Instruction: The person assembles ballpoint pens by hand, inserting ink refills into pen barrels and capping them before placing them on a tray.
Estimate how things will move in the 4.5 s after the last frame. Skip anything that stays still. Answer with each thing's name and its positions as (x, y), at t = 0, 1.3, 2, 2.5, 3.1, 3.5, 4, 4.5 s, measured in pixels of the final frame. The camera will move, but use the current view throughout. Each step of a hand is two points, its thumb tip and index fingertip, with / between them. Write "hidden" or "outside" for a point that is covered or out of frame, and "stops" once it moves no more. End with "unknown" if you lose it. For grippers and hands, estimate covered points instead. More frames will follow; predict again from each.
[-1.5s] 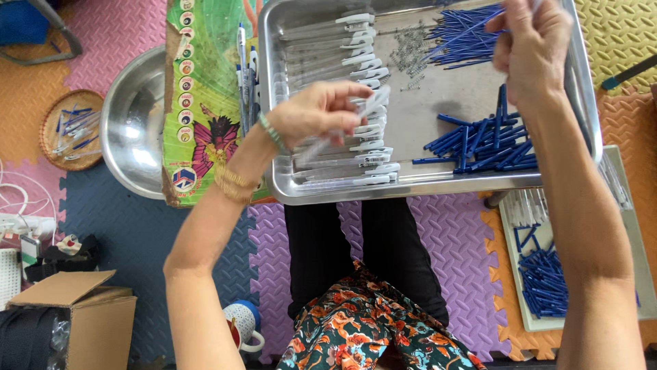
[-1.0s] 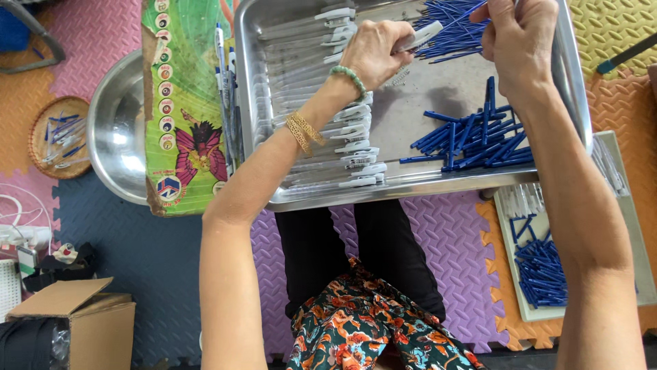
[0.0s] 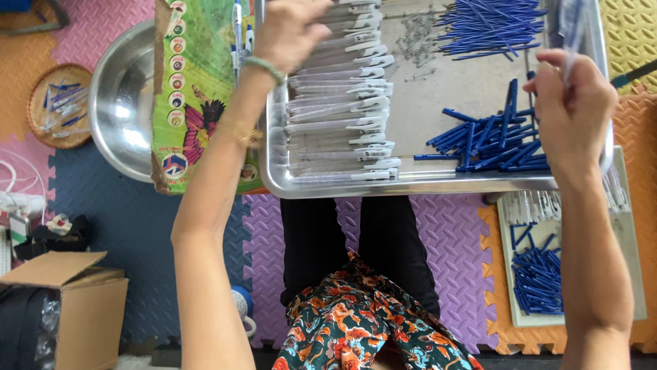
clear pen with blue button: (573, 36) (540, 121) (452, 101) (456, 101) (407, 189) (469, 40) (564, 35) (487, 33)
clear pen barrel with white clip: (238, 36) (226, 82) (315, 120) (331, 124) (348, 122) (358, 154) (360, 182) (371, 87)
left hand: (322, 30)/(326, 17) (233, 86)/(229, 60) (318, 129)/(333, 94) (338, 129)/(351, 96) (350, 121)/(360, 91) (361, 154)/(386, 111) (368, 178)/(402, 122) (375, 92)/(398, 85)
right hand: (545, 67)/(535, 67) (534, 110)/(503, 126) (357, 109)/(366, 100) (359, 109)/(367, 104) (363, 136)/(361, 139) (398, 80)/(382, 95) (516, 45)/(504, 65) (457, 61)/(438, 65)

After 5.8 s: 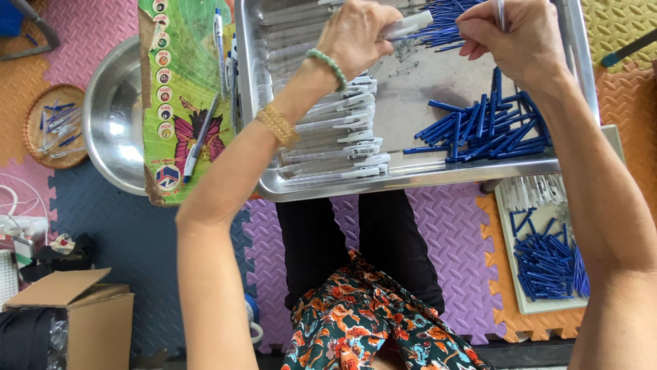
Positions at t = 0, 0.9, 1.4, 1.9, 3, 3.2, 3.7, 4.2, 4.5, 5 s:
clear pen with blue button: (500, 12) (488, 5) (465, 55) (447, 73) (456, 89) (452, 92) (451, 105) (436, 38) (422, 32) (490, 71)
clear pen barrel with white clip: (385, 33) (317, 23) hidden hidden hidden hidden hidden hidden hidden hidden
clear pen barrel with white clip: (220, 51) (220, 51) (220, 51) (220, 47) (324, 120) (328, 122) (335, 123) (344, 134) (359, 167) (351, 145)
blue pen plunger tube: hidden hidden hidden hidden hidden hidden hidden hidden (394, 85) (511, 66)
left hand: (388, 46)/(390, 35) (319, 26)/(325, 18) (221, 63)/(212, 65) (225, 68)/(219, 73) (331, 125)/(350, 99) (336, 128)/(356, 97) (346, 130)/(355, 93) (353, 139)/(372, 107) (366, 172)/(383, 103) (362, 147)/(387, 85)
right hand: (462, 21)/(459, 24) (491, 18)/outside (464, 67)/(481, 77) (436, 89)/(435, 90) (362, 91)/(375, 90) (357, 96)/(371, 94) (355, 102)/(365, 102) (392, 52)/(378, 54) (405, 41)/(407, 69) (490, 89)/(511, 110)

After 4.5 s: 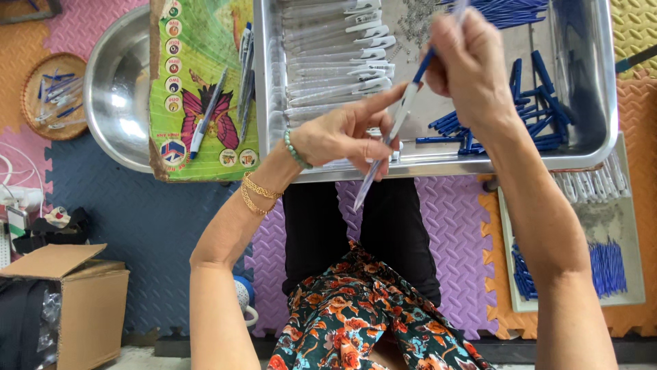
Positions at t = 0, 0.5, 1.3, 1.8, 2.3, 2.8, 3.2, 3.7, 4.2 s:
clear pen with blue button: (459, 12) (516, 63) (514, 36) (544, 26) (561, 27) (578, 28) (593, 29) (578, 79) (446, 64)
clear pen barrel with white clip: (386, 146) (377, 124) (399, 5) (400, 7) (408, 15) (339, 16) hidden hidden hidden
clear pen barrel with white clip: (208, 113) (208, 113) (208, 113) (208, 113) (208, 113) (208, 113) (208, 113) (194, 104) (352, 104)
blue pen plunger tube: (423, 67) (538, 58) hidden hidden hidden hidden hidden hidden hidden
left hand: (386, 155)/(409, 86) (383, 130)/(412, 68) (367, 8)/(396, 2) (392, 16)/(401, 2) (401, 24)/(410, 15) (336, 40)/(346, 21) (232, 67)/(226, 64) (195, 87)/(197, 74) (339, 116)/(322, 110)
right hand: (440, 21)/(438, 51) (514, 81)/(533, 104) (476, 36)/(466, 40) (509, 25)/(504, 42) (566, 6)/(556, 16) unknown

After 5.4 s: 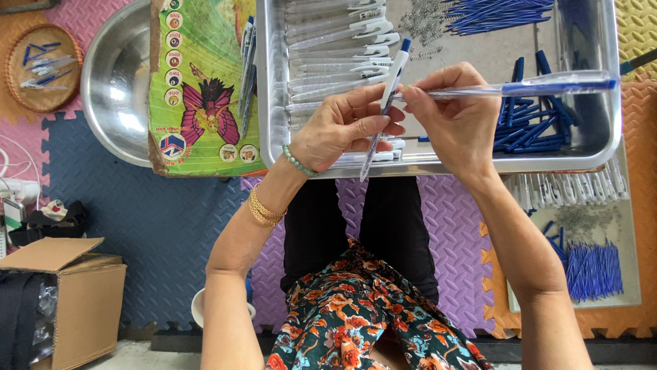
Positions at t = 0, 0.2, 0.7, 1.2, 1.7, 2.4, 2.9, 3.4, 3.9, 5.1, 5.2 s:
clear pen with blue button: (513, 89) (514, 82) (528, 82) (562, 58) (491, 37) (556, 46) hidden hidden hidden (550, 90) (550, 96)
clear pen barrel with white clip: (385, 109) (386, 110) (391, 109) (389, 118) (393, 145) (376, 146) (373, 47) (403, 24) (352, 11) hidden hidden
blue pen plunger tube: hidden hidden hidden hidden (435, 84) (541, 60) hidden hidden hidden hidden hidden
left hand: (384, 122)/(397, 89) (386, 124)/(397, 88) (392, 121)/(406, 88) (390, 130)/(404, 94) (396, 157)/(423, 98) (381, 155)/(412, 102) (369, 48)/(384, 42) (425, 38)/(420, 19) outside/(372, 18) (233, 84)/(228, 68) (229, 81)/(220, 54)
right hand: (404, 87)/(419, 88) (403, 86)/(423, 88) (410, 84)/(432, 86) (455, 65)/(441, 71) (436, 66)/(422, 72) (548, 71)/(564, 108) outside/(506, 9) outside/(489, 12) unknown

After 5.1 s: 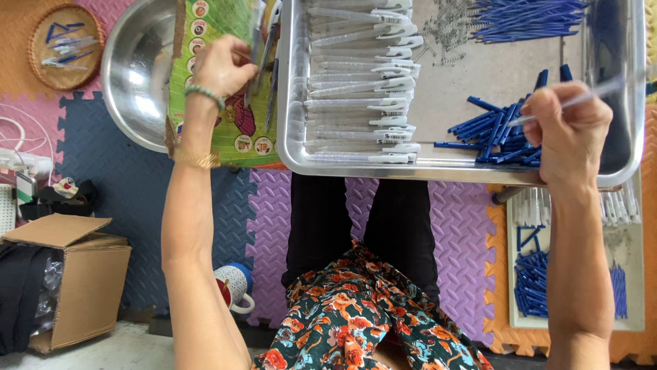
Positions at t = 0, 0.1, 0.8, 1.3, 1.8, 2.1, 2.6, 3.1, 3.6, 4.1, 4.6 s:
clear pen with blue button: (580, 100) (580, 106) (517, 93) (522, 94) (491, 146) (545, 96) (500, 44) (544, 65) (491, 56) (549, 59) (525, 45)
clear pen barrel with white clip: (256, 41) (249, 43) (385, 111) (391, 117) (395, 119) (393, 120) (398, 154) (368, 131) (380, 41) (365, 36) (401, 60)
left hand: (257, 73)/(254, 58) (255, 69)/(248, 43) (377, 128)/(396, 87) (383, 131)/(404, 93) (392, 132)/(405, 92) (389, 133)/(410, 95) (398, 166)/(425, 104) (372, 141)/(397, 87) (401, 46)/(395, 57) (359, 25)/(360, 32) (399, 76)/(399, 64)
right hand: (541, 87)/(535, 104) (531, 94)/(527, 108) (422, 96)/(428, 92) (429, 95)/(437, 93) (415, 106)/(421, 108) (460, 77)/(452, 93) (475, 51)/(464, 77) (546, 91)/(550, 102) (451, 53)/(424, 59) (496, 66)/(486, 67) (486, 54)/(480, 64)

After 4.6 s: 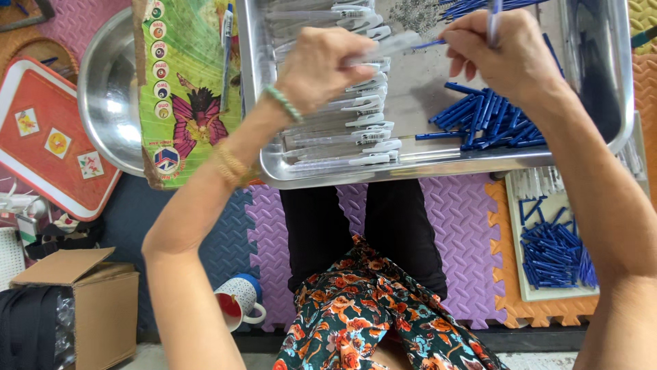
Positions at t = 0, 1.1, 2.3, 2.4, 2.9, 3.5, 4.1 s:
clear pen with blue button: (495, 21) outside (587, 312) (591, 306) (596, 256) (587, 163) (584, 157)
clear pen barrel with white clip: (370, 52) (314, 54) (303, 63) stops
thin blue ink refill: (431, 43) (481, 29) stops
pale green tray of pen parts: (578, 212) (578, 212) (578, 212) (592, 220) (593, 173) (586, 71) (586, 59)
left hand: (369, 71)/(366, 59) (304, 70)/(320, 51) (232, 74)/(224, 41) (228, 78)/(220, 46) (195, 99)/(186, 75) (185, 90)/(179, 71) (146, 122)/(147, 131)
right hand: (455, 35)/(451, 46) outside (562, 299)/(571, 301) (565, 291)/(571, 290) (565, 244)/(565, 237) (557, 157)/(559, 149) (561, 145)/(558, 143)

